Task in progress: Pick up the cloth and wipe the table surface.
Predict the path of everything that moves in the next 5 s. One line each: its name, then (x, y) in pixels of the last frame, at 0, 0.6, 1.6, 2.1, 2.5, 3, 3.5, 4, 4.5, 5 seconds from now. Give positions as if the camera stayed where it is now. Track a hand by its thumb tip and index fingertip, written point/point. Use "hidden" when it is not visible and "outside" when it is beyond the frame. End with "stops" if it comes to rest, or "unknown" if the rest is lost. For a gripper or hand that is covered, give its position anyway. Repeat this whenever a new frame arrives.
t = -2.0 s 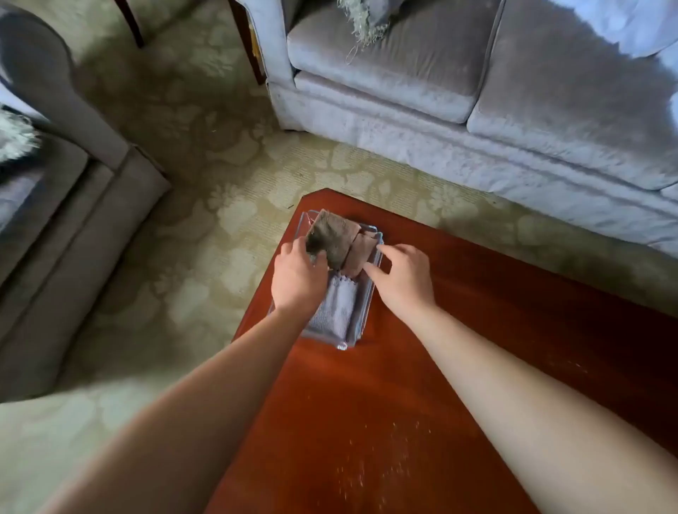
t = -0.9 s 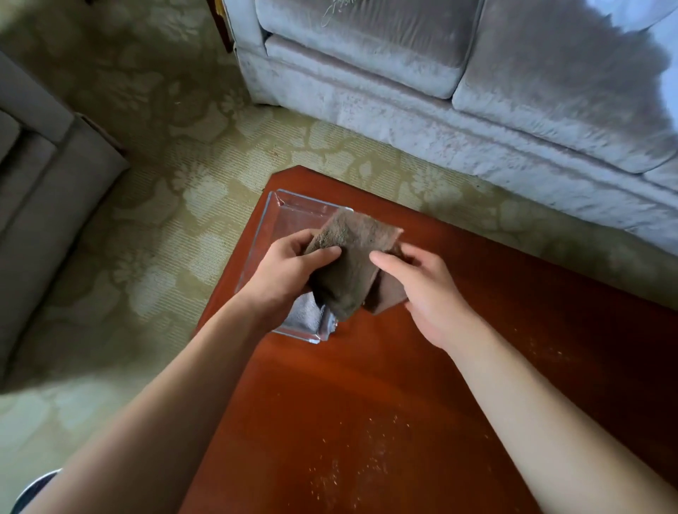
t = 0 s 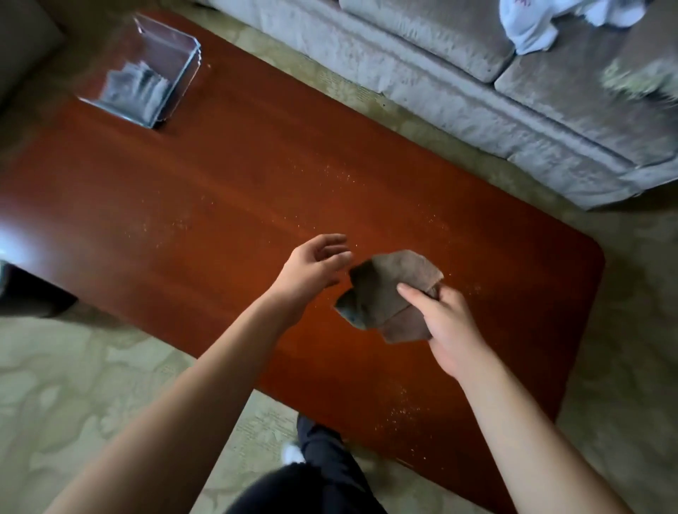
brown folded cloth: (389, 296) (444, 450) (587, 299) (571, 243) (576, 274) (523, 402) (542, 363) (485, 481) (499, 484) (431, 372)
left hand: (349, 255)/(347, 241) (412, 436)/(413, 437) (557, 312)/(550, 302) (537, 310)/(520, 292) (538, 314)/(525, 292) (449, 433)/(430, 423) (410, 471)/(399, 451) (407, 477)/(418, 445) (396, 483)/(411, 458) (381, 478)/(373, 450)
right hand: (399, 288)/(397, 280) (448, 447)/(443, 431) (584, 300)/(588, 270) (566, 249)/(566, 225) (564, 283)/(558, 256) (513, 427)/(494, 397) (528, 375)/(519, 342) outside/(456, 494) (492, 510)/(474, 469) (424, 388)/(412, 356)

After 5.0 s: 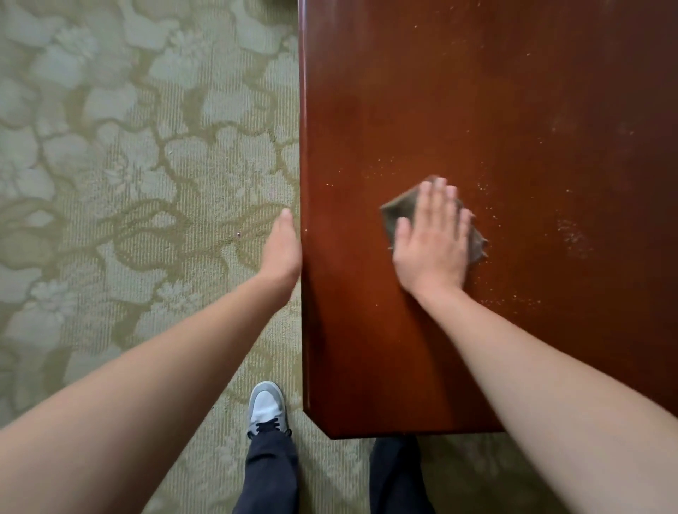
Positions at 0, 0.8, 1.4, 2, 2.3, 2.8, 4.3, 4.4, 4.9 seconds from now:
brown folded cloth: (431, 220) (404, 190) (348, 232) (540, 298) (405, 325) outside outside outside outside
left hand: (281, 202)/(297, 214) (300, 221)/(294, 227) (256, 242)/(298, 242) (346, 262)/(308, 235) (348, 275)/(328, 238) (487, 278)/(474, 242) (579, 278)/(549, 237) (581, 278)/(550, 236) (450, 253)/(425, 215)
right hand: (408, 218)/(436, 185) (378, 189)/(399, 153) (321, 237)/(336, 195) (519, 279)/(564, 260) (380, 344)/(373, 305) outside outside outside outside

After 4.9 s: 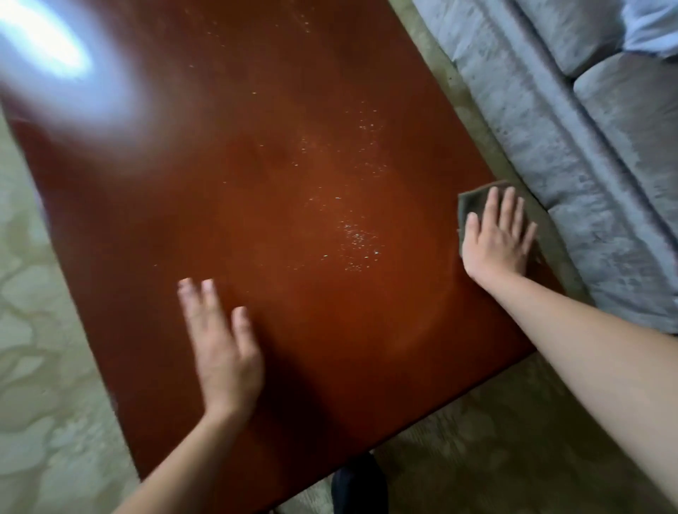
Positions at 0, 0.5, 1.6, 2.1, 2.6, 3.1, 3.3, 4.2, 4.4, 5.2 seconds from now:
brown folded cloth: (494, 219) (245, 268) (238, 254) (112, 332) (162, 227) (216, 219) (190, 233) (380, 201) (483, 165) (303, 154)
left hand: (235, 311)/(201, 283) (80, 366)/(103, 358) (97, 382)/(137, 376) (119, 397)/(148, 384) (107, 328)/(77, 329) (127, 271)/(77, 270) (121, 272)/(76, 267) (259, 208)/(234, 180) (263, 190)/(224, 173) (198, 157)/(206, 164)
right hand: (476, 215)/(501, 194) (224, 272)/(243, 231) (218, 262)/(253, 225) (97, 361)/(89, 309) (136, 248)/(142, 202) (199, 240)/(197, 193) (172, 255)/(156, 212) (358, 220)/(360, 179) (470, 162)/(497, 143) (278, 172)/(277, 135)

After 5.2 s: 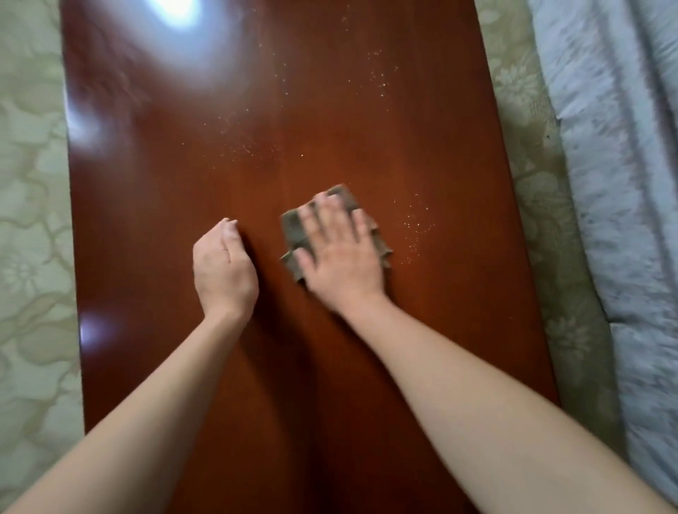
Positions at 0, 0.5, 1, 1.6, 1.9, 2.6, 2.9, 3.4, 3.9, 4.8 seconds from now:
brown folded cloth: (333, 234) (431, 231) (479, 191) (341, 155) (470, 182) (100, 154) (282, 154) (87, 153) (94, 108) (292, 291)
left hand: (218, 227)/(231, 222) (266, 250)/(237, 224) (263, 252)/(236, 224) (262, 253)/(236, 225) (261, 249)/(241, 223) (145, 276)/(144, 240) (147, 274)/(143, 236) (84, 260)/(70, 257) (91, 257)/(102, 259) (135, 276)/(133, 238)
right hand: (300, 250)/(312, 206) (405, 232)/(440, 202) (460, 192)/(493, 161) (315, 161)/(327, 124) (447, 183)/(485, 165) (73, 169)/(72, 129) (256, 157)/(295, 130) (57, 174)/(59, 127) (71, 126)/(72, 79) (268, 305)/(286, 262)

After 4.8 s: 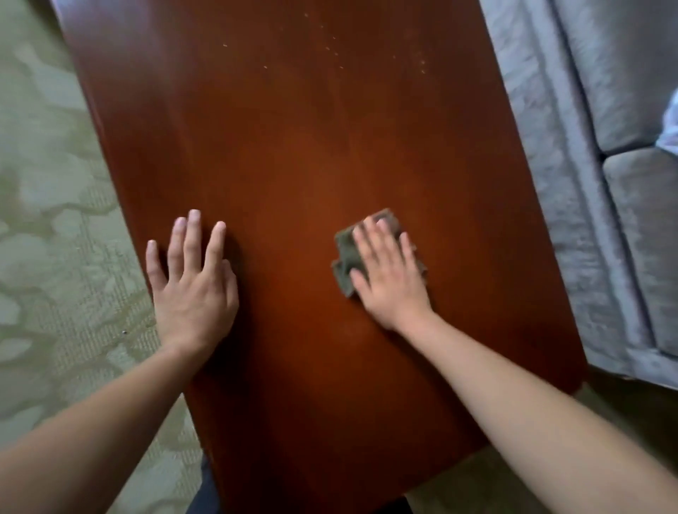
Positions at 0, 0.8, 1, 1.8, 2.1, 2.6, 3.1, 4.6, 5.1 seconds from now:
brown folded cloth: (376, 253) (498, 258) (509, 263) (500, 186) (498, 153) (453, 80) (470, 64) (112, 74) (327, 56)
left hand: (223, 263)/(212, 222) (333, 235)/(319, 207) (363, 224)/(351, 194) (420, 177)/(414, 156) (416, 179)/(411, 155) (373, 176)/(377, 149) (375, 174)/(380, 147) (225, 212)/(222, 189) (227, 204)/(215, 159)
right hand: (355, 270)/(362, 228) (477, 264)/(494, 234) (486, 264)/(513, 244) (477, 184)/(498, 160) (479, 153)/(494, 128) (433, 68)/(458, 49) (453, 58)/(468, 35) (76, 85)/(72, 34) (305, 56)/(336, 32)

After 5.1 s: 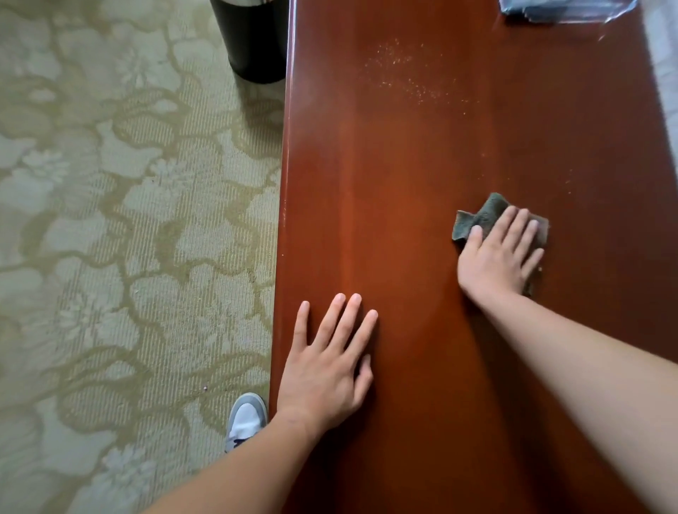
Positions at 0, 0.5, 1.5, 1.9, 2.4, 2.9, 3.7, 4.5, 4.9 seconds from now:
brown folded cloth: (501, 233) (298, 248) (444, 258) (468, 276) (492, 251) (666, 217) (584, 154) (447, 168) (304, 191)
left hand: (365, 359)/(367, 311) (364, 366)/(361, 330) (348, 370)/(366, 329) (395, 273)/(409, 242) (478, 174)/(485, 143) (476, 173)/(476, 141) (476, 173)/(473, 143) (344, 135)/(349, 99) (299, 87)/(287, 88)
right hand: (479, 230)/(516, 213) (266, 272)/(257, 228) (416, 252)/(450, 233) (442, 266)/(476, 249) (453, 257)/(477, 223) (645, 201)/outside (561, 156)/(579, 138) (417, 169)/(444, 148) (274, 213)/(281, 175)

